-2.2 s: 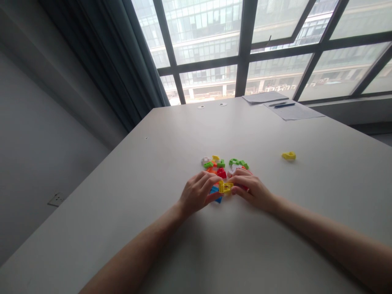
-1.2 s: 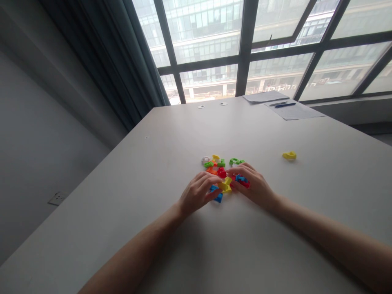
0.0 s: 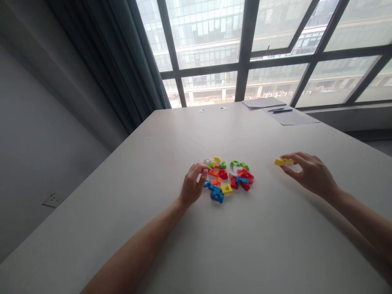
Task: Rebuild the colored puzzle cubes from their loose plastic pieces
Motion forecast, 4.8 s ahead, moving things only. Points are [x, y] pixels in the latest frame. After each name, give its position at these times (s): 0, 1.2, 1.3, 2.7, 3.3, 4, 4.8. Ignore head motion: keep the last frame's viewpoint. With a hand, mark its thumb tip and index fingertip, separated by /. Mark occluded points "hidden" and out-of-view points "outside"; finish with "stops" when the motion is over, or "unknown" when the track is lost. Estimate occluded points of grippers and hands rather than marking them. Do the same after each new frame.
yellow puzzle piece: [217, 160] [217, 160] [217, 160] [235, 176] [231, 180] [231, 181] [233, 186]
left hand: [206, 171]/[210, 173] [205, 170]/[209, 169] [205, 171]/[210, 169] [220, 184]/[221, 182] [228, 192]/[224, 187] [222, 186]/[222, 185] [224, 189]/[223, 187]
right hand: [282, 165]/[282, 160] [252, 167]/[248, 167] [242, 166]/[238, 167] [239, 175]/[236, 174] [233, 186]/[237, 184] [233, 188]/[233, 179] [234, 189]/[230, 182]

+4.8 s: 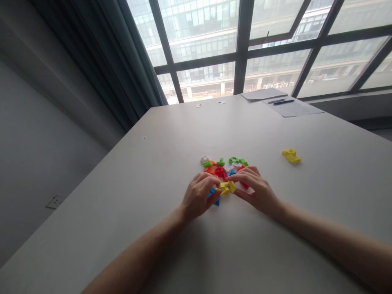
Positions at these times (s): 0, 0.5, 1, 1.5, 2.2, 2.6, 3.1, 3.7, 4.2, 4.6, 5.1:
left hand: [221, 190]/[221, 188] [221, 191]/[220, 188] [222, 190]/[219, 188] [222, 190]/[222, 183] [223, 193]/[225, 188] [225, 197]/[223, 190] [225, 196]/[222, 190] [223, 197]/[220, 190] [224, 197]/[221, 189] [223, 191]/[224, 187] [223, 192]/[224, 189]
right hand: [232, 190]/[228, 181] [232, 194]/[230, 182] [231, 193]/[231, 182] [232, 193]/[232, 183] [233, 193]/[231, 187] [235, 192]/[232, 190] [235, 192]/[231, 191] [231, 198]/[230, 190] [233, 195]/[232, 189] [233, 196]/[231, 186] [231, 193]/[232, 184]

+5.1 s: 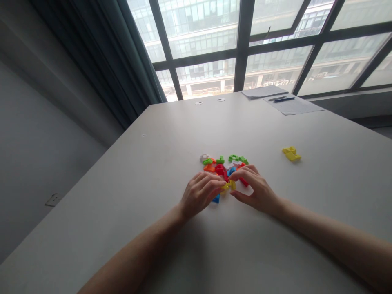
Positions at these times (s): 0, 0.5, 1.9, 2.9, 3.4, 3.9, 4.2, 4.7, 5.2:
yellow puzzle piece: [232, 185] [234, 171] hidden [303, 151] stops
blue notched puzzle piece: [232, 171] [232, 171] [232, 171] [239, 176] [240, 177] [242, 178] stops
left hand: [223, 190]/[224, 187] [221, 187]/[222, 179] [214, 176]/[217, 169] [211, 175]/[211, 175] [221, 191]/[222, 188] [224, 191]/[225, 189] [225, 194]/[225, 188] stops
right hand: [231, 191]/[231, 181] [238, 175]/[237, 167] [276, 144]/[272, 144] [238, 175]/[238, 172] [238, 178]/[241, 176] [237, 182]/[238, 179] [233, 190]/[233, 181] [234, 190]/[234, 185] [235, 190]/[236, 193]

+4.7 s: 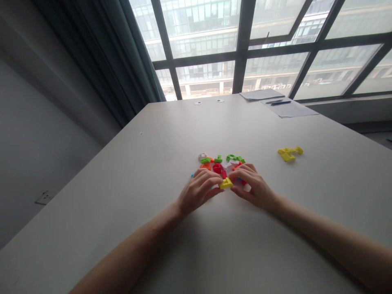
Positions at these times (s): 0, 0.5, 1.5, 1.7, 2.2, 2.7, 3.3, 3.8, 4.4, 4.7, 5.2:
left hand: [223, 192]/[224, 184] [225, 193]/[224, 185] [227, 193]/[220, 183] [226, 192]/[218, 185] [223, 188]/[220, 185] [223, 188]/[222, 187] [224, 191]/[221, 179] [224, 190]/[222, 178] [225, 193]/[222, 181] [220, 185]/[223, 176] [221, 186]/[222, 176]
right hand: [231, 188]/[231, 183] [232, 187]/[233, 191] [232, 184]/[226, 178] stops

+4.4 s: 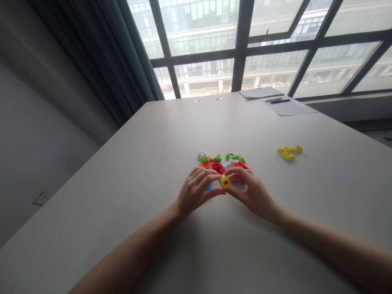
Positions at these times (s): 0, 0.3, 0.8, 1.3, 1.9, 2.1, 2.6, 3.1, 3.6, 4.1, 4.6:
yellow square puzzle piece with hole: [225, 181] [225, 179] [225, 181] [303, 146] [302, 154] stops
left hand: [225, 193]/[222, 180] [220, 184]/[223, 176] [221, 185]/[222, 176] [215, 176]/[216, 165] [209, 170]/[210, 163] [209, 170]/[210, 163] [207, 168]/[209, 161] [211, 174]/[215, 171] [209, 171]/[213, 171] [202, 167]/[208, 166] [194, 164]/[197, 163]
right hand: [224, 187]/[227, 177] [227, 183]/[227, 177] [227, 184]/[227, 177] [302, 151]/[300, 145] [303, 160]/[300, 153] [300, 159]/[298, 152] [290, 145]/[287, 141] [238, 176]/[232, 170] [236, 185]/[231, 176] stops

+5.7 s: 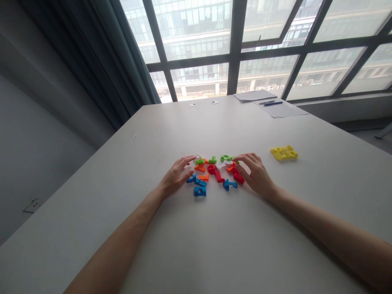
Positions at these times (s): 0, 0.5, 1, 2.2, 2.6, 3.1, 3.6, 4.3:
green puzzle piece: [200, 162] [200, 165] [201, 171] [195, 165] [193, 163] [195, 166] [195, 166] hidden
green puzzle piece: [232, 158] [234, 162] [236, 166] [236, 166] [235, 165] [237, 167] hidden hidden
white puzzle piece: [223, 167] [223, 167] [223, 167] [223, 167] [223, 167] [223, 167] [223, 168] [206, 171]
left hand: [194, 171]/[197, 160] [196, 172]/[201, 164] [203, 175]/[205, 170] [197, 167]/[191, 164] [194, 165]/[189, 164] [191, 167]/[190, 166] [187, 167]/[190, 163] [203, 175]/[204, 168]
right hand: [238, 166]/[233, 164] [239, 164]/[232, 163] [241, 165]/[234, 162] [242, 165]/[234, 162] [240, 166]/[233, 163] [232, 170]/[229, 168] [222, 165]/[220, 166] [208, 175]/[212, 171]

